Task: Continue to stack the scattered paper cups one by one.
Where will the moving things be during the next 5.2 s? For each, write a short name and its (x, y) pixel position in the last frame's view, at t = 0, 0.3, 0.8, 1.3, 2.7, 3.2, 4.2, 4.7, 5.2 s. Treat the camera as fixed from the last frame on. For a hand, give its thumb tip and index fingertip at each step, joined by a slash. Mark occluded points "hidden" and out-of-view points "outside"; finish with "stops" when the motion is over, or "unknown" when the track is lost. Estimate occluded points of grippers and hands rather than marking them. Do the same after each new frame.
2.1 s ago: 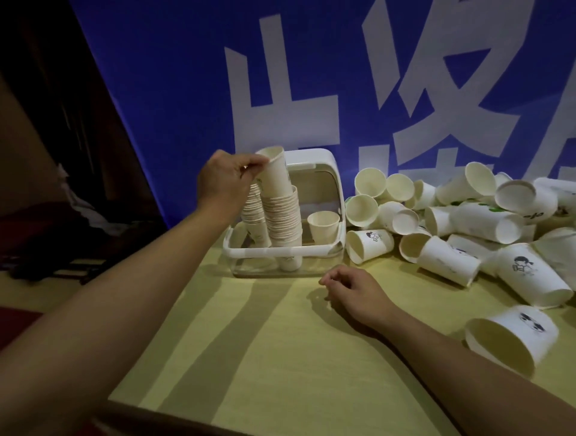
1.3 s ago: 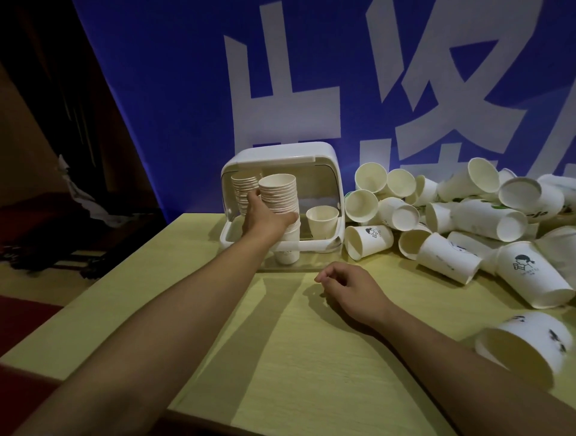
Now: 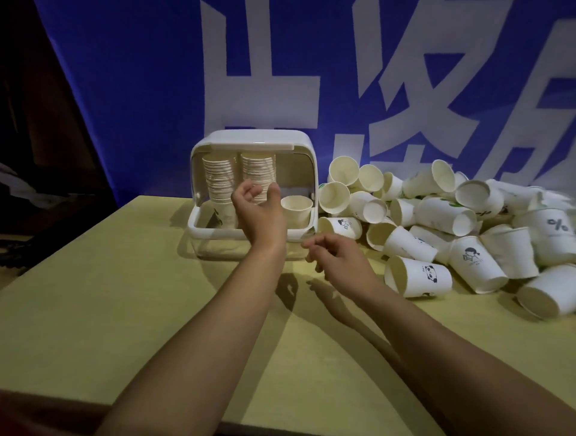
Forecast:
panda paper cup stack: (419, 278) (419, 278) (405, 281) (426, 316) outside outside outside outside outside
left hand: (273, 183)/(251, 180) (359, 239)/(357, 231) (382, 293)/(387, 283) (435, 301)/(430, 260) outside outside outside outside outside
right hand: (313, 246)/(301, 247) (408, 267)/(399, 250) (402, 299)/(395, 254) (430, 317)/(450, 276) outside outside outside outside outside

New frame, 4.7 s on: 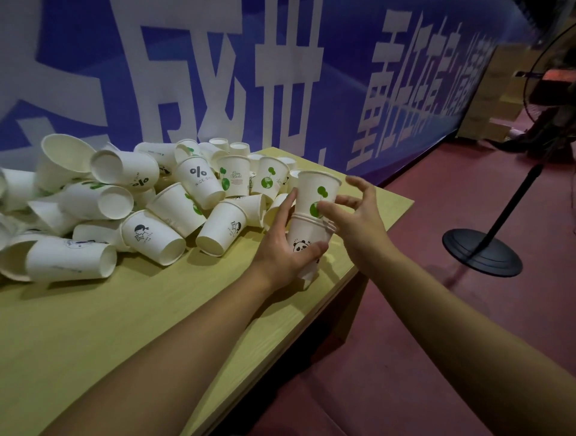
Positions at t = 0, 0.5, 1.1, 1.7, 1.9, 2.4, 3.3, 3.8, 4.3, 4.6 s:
panda paper cup stack: (307, 247) (240, 248) (234, 252) (249, 260) (234, 250) (234, 250) (254, 266) (242, 257) stops
paper cup with HELLO print: (275, 211) (275, 211) (285, 225) (255, 206) hidden hidden hidden hidden hidden hidden
paper cup with black cartoon: (295, 181) (295, 181) (295, 181) (295, 181) (295, 181) (298, 191) (267, 204) hidden hidden hidden
paper cup with green print: (270, 178) (270, 178) (270, 178) (270, 178) (270, 178) (270, 178) (270, 178) (270, 178) (282, 200) (296, 202)
left hand: (327, 240)/(294, 186) (260, 246)/(237, 207) (255, 248)/(229, 209) (275, 262)/(230, 194) (261, 250)/(213, 194) (256, 253)/(228, 211) (271, 263)/(249, 204) (259, 253)/(228, 200) (257, 252)/(235, 206) (257, 251)/(236, 206)
right hand: (316, 203)/(338, 183) (299, 217)/(281, 202) (278, 237)/(278, 206) (256, 200)/(264, 178) (253, 219)/(245, 201) (292, 186)/(303, 174) (284, 199)/(293, 198) (274, 226)/(260, 215) (277, 212)/(275, 183) (288, 216)/(290, 187)

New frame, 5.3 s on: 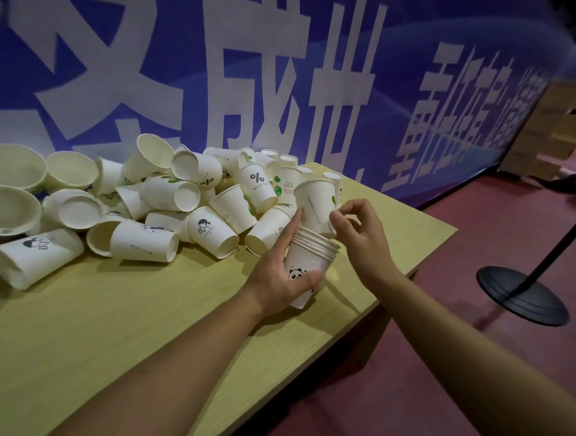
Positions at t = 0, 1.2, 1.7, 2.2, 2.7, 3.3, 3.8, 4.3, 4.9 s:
panda paper cup stack: (307, 268) (293, 254) (294, 253) (302, 263) (305, 265) (301, 264) (280, 249) (276, 246) (285, 250)
paper cup with panda print: (333, 184) (332, 190) (339, 191) (324, 197) (319, 209) (302, 204) hidden hidden hidden
left hand: (326, 271)/(303, 208) (311, 253)/(288, 209) (310, 251)/(288, 209) (322, 266)/(299, 210) (325, 272)/(282, 202) (320, 266)/(276, 200) (300, 242)/(266, 199) (278, 224)/(266, 204) (292, 231)/(275, 198)
right hand: (330, 212)/(336, 209) (333, 184)/(334, 170) (341, 184)/(343, 184) (347, 199)/(352, 203) (328, 211)/(337, 195) (312, 211)/(320, 181) (306, 209)/(294, 196) (281, 180)/(297, 163) (296, 178)/(315, 148)

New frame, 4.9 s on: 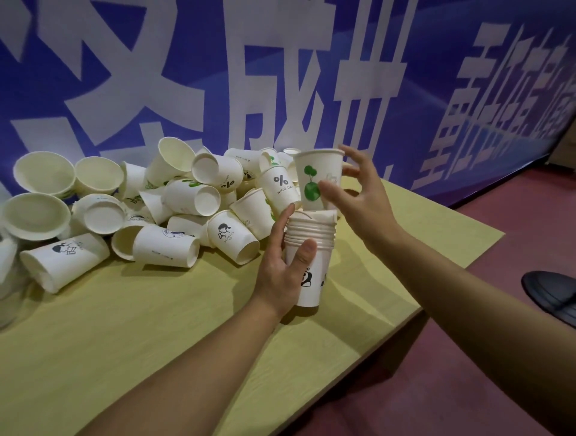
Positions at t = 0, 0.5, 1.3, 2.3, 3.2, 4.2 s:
panda paper cup stack: (308, 260) (300, 252) (278, 290) (283, 301) (241, 274) (263, 298)
paper cup with blue whale: hidden (327, 218) (346, 242) (291, 209) hidden hidden
paper cup with girl print: hidden hidden (301, 243) hidden (298, 255) (316, 204)
left hand: (315, 239)/(297, 203) (307, 226)/(282, 196) (284, 265)/(267, 226) (292, 280)/(274, 226) (242, 253)/(223, 211) (273, 280)/(263, 231)
right hand: (320, 180)/(341, 147) (335, 212)/(322, 198) (339, 249)/(334, 218) (300, 232)/(321, 192) (299, 245)/(282, 218) (311, 212)/(330, 179)

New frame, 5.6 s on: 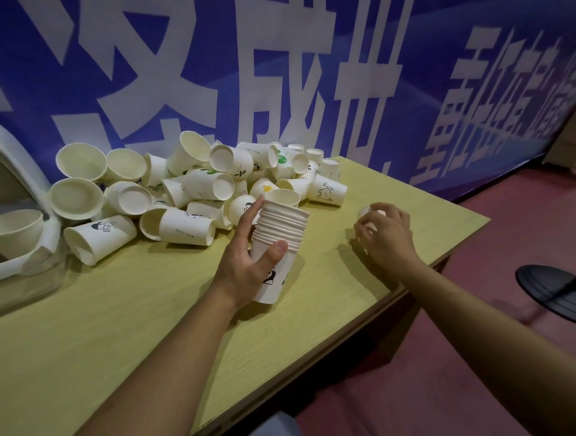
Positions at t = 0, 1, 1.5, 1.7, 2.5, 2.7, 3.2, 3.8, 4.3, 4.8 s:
panda paper cup stack: (276, 253) (269, 244) (239, 239) (240, 238) (264, 249) (255, 246) (257, 246) (258, 244) (274, 255) (253, 250)
white paper cup: (371, 221) (275, 197) hidden hidden hidden hidden hidden hidden hidden hidden
white paper cup: (284, 197) (284, 197) (284, 197) (272, 209) (239, 180) hidden hidden hidden hidden hidden
paper cup with rabbit print: (328, 191) (328, 191) (328, 191) (328, 191) (328, 191) (328, 191) (323, 190) (322, 193) (302, 178) hidden
left hand: (285, 241)/(265, 193) (278, 239)/(252, 191) (249, 225)/(216, 184) (250, 223)/(217, 183) (281, 239)/(251, 186) (269, 233)/(238, 184) (269, 234)/(240, 186) (270, 232)/(241, 185) (282, 245)/(268, 192) (265, 238)/(225, 176)
right hand: (355, 227)/(353, 221) (292, 207)/(297, 192) (275, 219)/(303, 181) (270, 218)/(293, 185) (281, 203)/(294, 172) (277, 221)/(278, 195) (318, 205)/(322, 177) (318, 209)/(323, 179) (301, 187)/(309, 143) (289, 196)/(273, 187)

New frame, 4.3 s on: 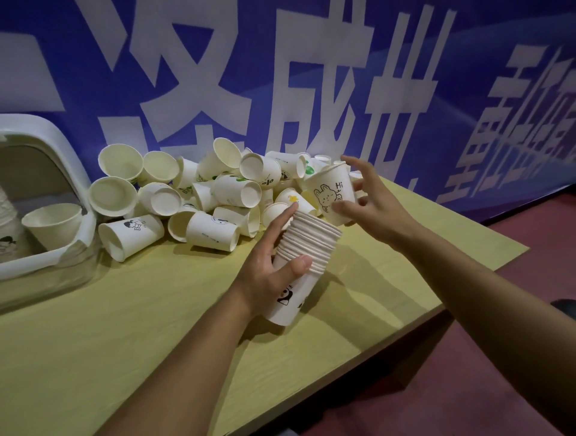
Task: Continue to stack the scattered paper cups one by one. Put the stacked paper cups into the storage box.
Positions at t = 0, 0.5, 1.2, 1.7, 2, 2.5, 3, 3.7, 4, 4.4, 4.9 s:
panda paper cup stack: (299, 269) (279, 262) (182, 285) (203, 308) (198, 305) (92, 315) outside (22, 189) (28, 210) (26, 220) (3, 222)
white paper cup: hidden hidden (280, 228) (262, 197) (214, 204) hidden hidden hidden hidden hidden hidden
left hand: (309, 260)/(298, 204) (293, 251)/(257, 185) (202, 278)/(161, 207) (221, 302)/(203, 220) (217, 299)/(187, 214) (109, 303)/(58, 226) outside (62, 206)/outside (57, 224)/outside (56, 230)/outside (42, 245)/(1, 223)
right hand: (331, 201)/(342, 157) (319, 210)/(304, 199) (269, 226)/(282, 197) (260, 198)/(284, 161) (221, 215)/(245, 175) (141, 230)/(129, 226) (126, 258)/(114, 252) (123, 258)/(111, 256) (124, 261)/(110, 258) (125, 262)/(110, 261) (132, 251)/(123, 240)

